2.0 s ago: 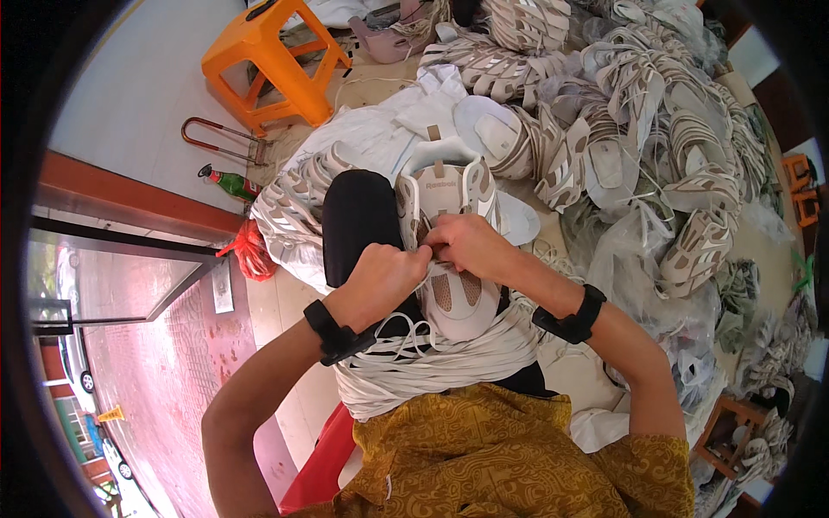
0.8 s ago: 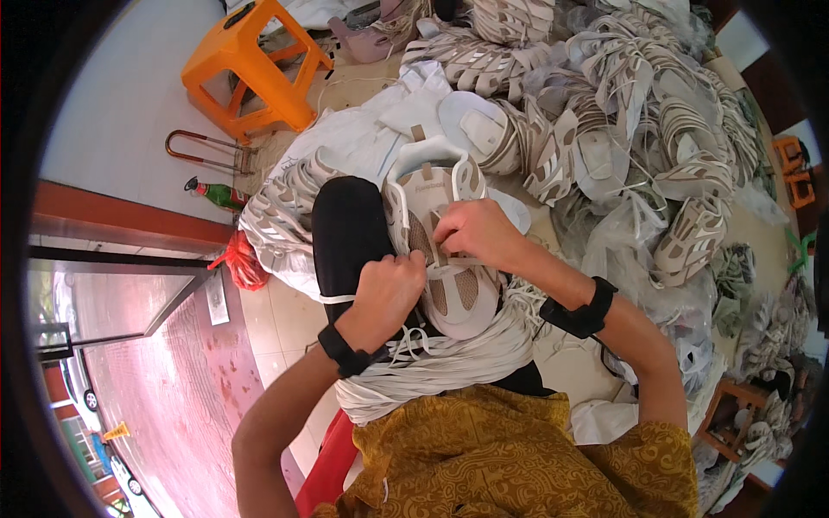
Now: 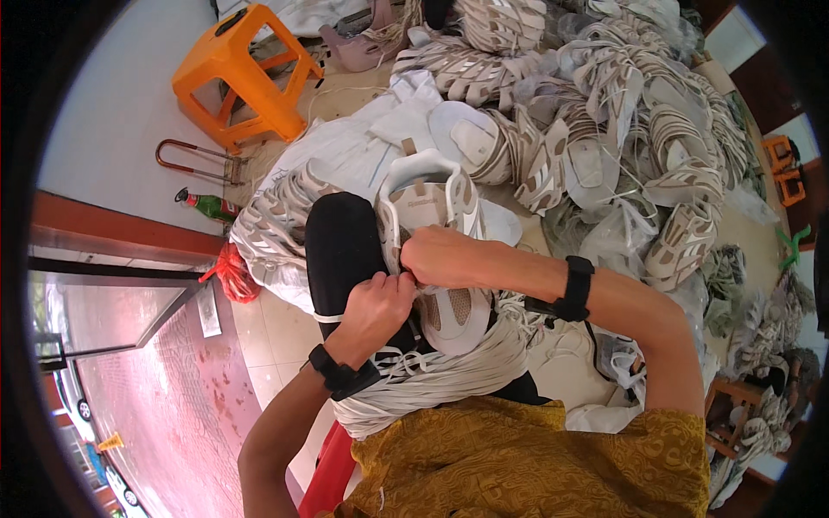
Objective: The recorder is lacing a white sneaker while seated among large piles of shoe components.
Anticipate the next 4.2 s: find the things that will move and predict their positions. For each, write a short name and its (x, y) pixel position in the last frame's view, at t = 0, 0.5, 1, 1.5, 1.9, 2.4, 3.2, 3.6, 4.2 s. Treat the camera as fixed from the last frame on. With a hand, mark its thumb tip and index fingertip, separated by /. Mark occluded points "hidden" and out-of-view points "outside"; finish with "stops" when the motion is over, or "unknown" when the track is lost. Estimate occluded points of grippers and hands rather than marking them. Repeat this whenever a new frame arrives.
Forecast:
white flat shoelace: (420, 286) (430, 277) (456, 275) (453, 277) (453, 281) (454, 275) stops
left hand: (411, 293)/(400, 291) (415, 293)/(406, 283) (444, 265)/(453, 268) (453, 271)/(449, 282) (454, 273)/(446, 286) (448, 248)/(443, 263) (453, 256)/(445, 274) (456, 257)/(448, 273) (449, 266)/(448, 275)
right hand: (419, 279)/(420, 268) (430, 260)/(423, 257) (462, 317)/(465, 308) (455, 311)/(459, 305) (455, 310)/(461, 304) (474, 263)/(467, 257) (469, 275)/(470, 269) (460, 273)/(467, 271) (473, 271)/(467, 259)

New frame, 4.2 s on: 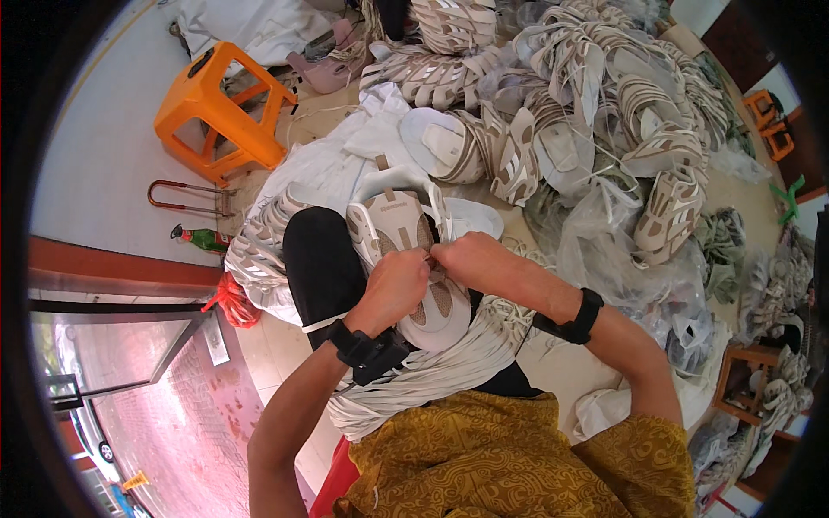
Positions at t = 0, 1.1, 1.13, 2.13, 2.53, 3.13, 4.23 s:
white flat shoelace: (431, 268) (429, 270) (428, 271) (425, 256) (421, 256) (426, 252) (407, 274)
left hand: (422, 265)/(423, 274) (429, 265)/(429, 283) (430, 265)/(430, 283) (418, 254)/(423, 254) (419, 260)/(424, 242) (427, 248)/(429, 234) (363, 190)/(382, 202)
right hand: (448, 268)/(441, 256) (448, 282)/(454, 276) (449, 282)/(454, 276) (426, 273)/(436, 266) (426, 265)/(430, 261) (426, 257)/(431, 252) (427, 264)/(424, 253)

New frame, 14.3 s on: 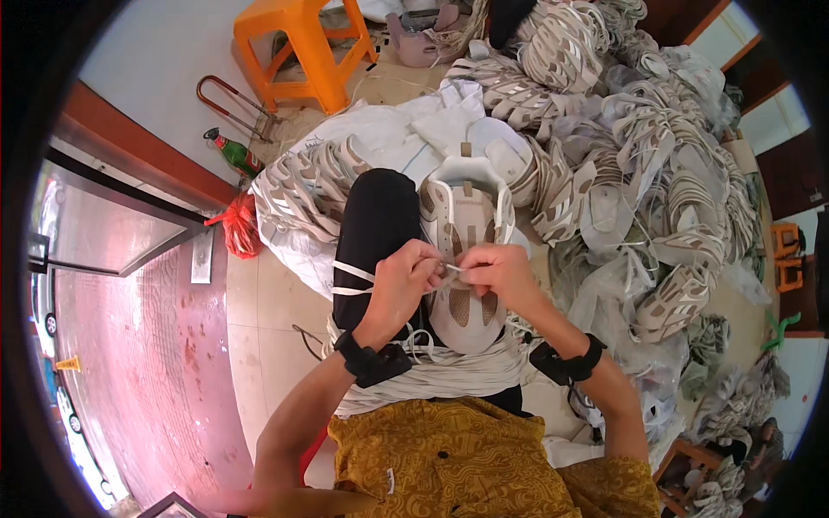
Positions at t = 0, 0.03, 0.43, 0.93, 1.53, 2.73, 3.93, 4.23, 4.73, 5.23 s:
white flat shoelace: (451, 271) (451, 269) (451, 272) (453, 275) (464, 274) (476, 273) (479, 275) (477, 272) (437, 234) (439, 258)
left hand: (433, 258)/(438, 257) (433, 259)/(437, 259) (434, 260)/(432, 260) (437, 274)/(441, 263) (443, 269)/(440, 271) (462, 260)/(461, 255) (473, 254)/(469, 255) (457, 251)/(459, 243) (408, 130)/(413, 133) (366, 130)/(372, 132)
right hand: (465, 275)/(465, 274) (467, 274)/(465, 275) (467, 272)/(463, 271) (461, 279)/(458, 280) (495, 273)/(493, 272) (487, 277)/(490, 273) (491, 271)/(490, 258) (499, 263)/(496, 230) (431, 274)/(426, 251) (449, 253)/(454, 227)

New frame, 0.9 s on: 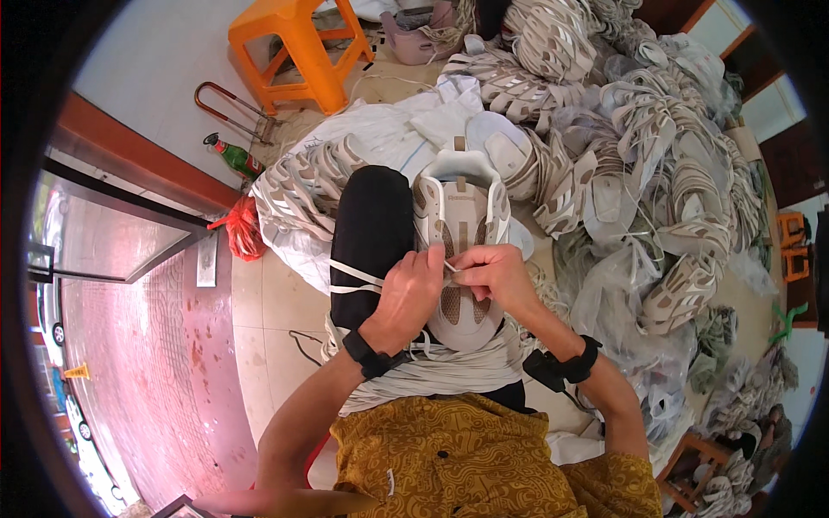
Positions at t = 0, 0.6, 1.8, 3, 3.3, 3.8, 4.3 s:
white flat shoelace: (451, 271) (462, 269) (474, 268) (479, 270) (475, 266) (429, 229) (434, 254)
left hand: (434, 269)/(437, 258) (440, 265)/(438, 266) (459, 255)/(458, 250) (472, 248)/(467, 250) (454, 246)/(456, 237) (392, 124)/(398, 127) (354, 127)/(360, 129)
right hand: (458, 274)/(455, 275) (493, 267)/(492, 266) (486, 271)/(489, 267) (490, 265)/(489, 252) (497, 257)/(493, 223) (427, 270)/(421, 247) (445, 248)/(450, 221)

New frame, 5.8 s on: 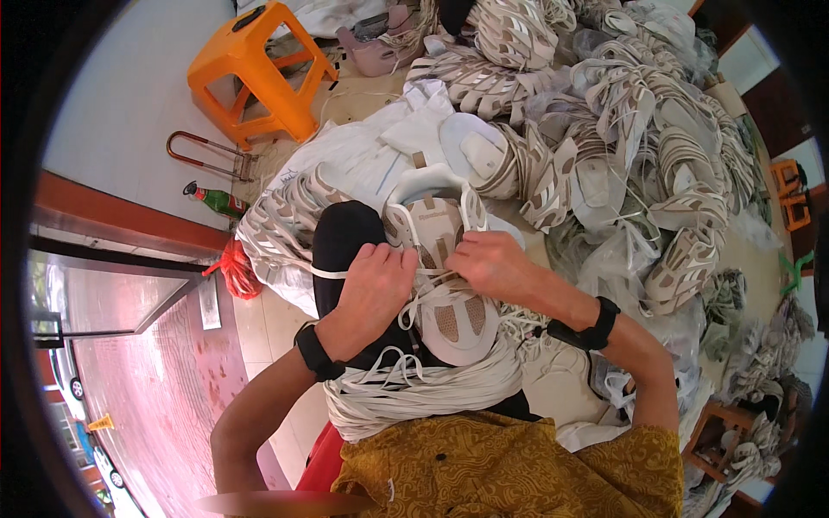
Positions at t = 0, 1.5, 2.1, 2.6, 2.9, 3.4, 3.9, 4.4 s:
white flat shoelace: (438, 284) (453, 263) (441, 271) (442, 279) stops
left hand: (399, 277)/(402, 268) (422, 294)/(424, 285) (459, 364)/(462, 325) (403, 270)/(418, 243) (397, 274)/(409, 256) (314, 265)/(322, 253) (323, 262)/(327, 254) (303, 269)/(307, 255)
right hand: (467, 266)/(464, 262) (566, 167)/(567, 169) (578, 143)/(576, 147) (477, 295)/(476, 286) (480, 281)/(484, 276) (470, 271)/(466, 261) (471, 265)/(475, 257) (485, 247)/(489, 246)

